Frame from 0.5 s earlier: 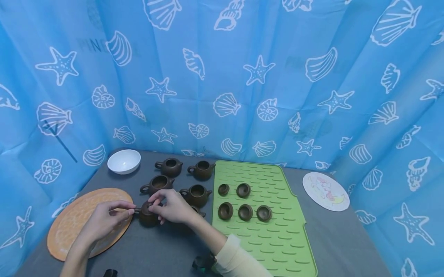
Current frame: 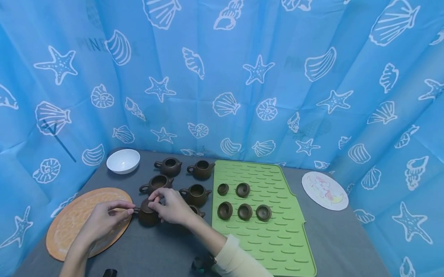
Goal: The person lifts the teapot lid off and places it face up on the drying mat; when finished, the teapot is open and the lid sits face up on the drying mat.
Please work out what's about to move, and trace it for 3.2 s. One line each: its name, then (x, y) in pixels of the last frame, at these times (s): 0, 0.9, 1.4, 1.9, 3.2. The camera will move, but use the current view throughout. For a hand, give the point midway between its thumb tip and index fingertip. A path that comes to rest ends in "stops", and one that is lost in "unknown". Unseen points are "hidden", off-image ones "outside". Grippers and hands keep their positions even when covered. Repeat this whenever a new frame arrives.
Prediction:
brown clay teapot lid: (148, 205) (194, 198) (231, 185) (257, 182) (259, 192)
right hand: (153, 203) (201, 196) (235, 178) (257, 180) (264, 189)

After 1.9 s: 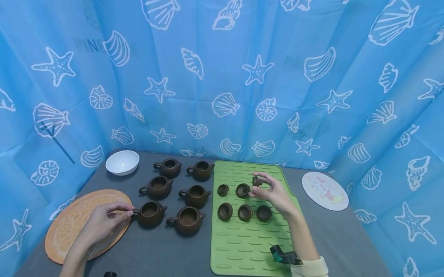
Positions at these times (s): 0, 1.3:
brown clay teapot lid: (257, 182) (259, 192)
right hand: (257, 180) (264, 189)

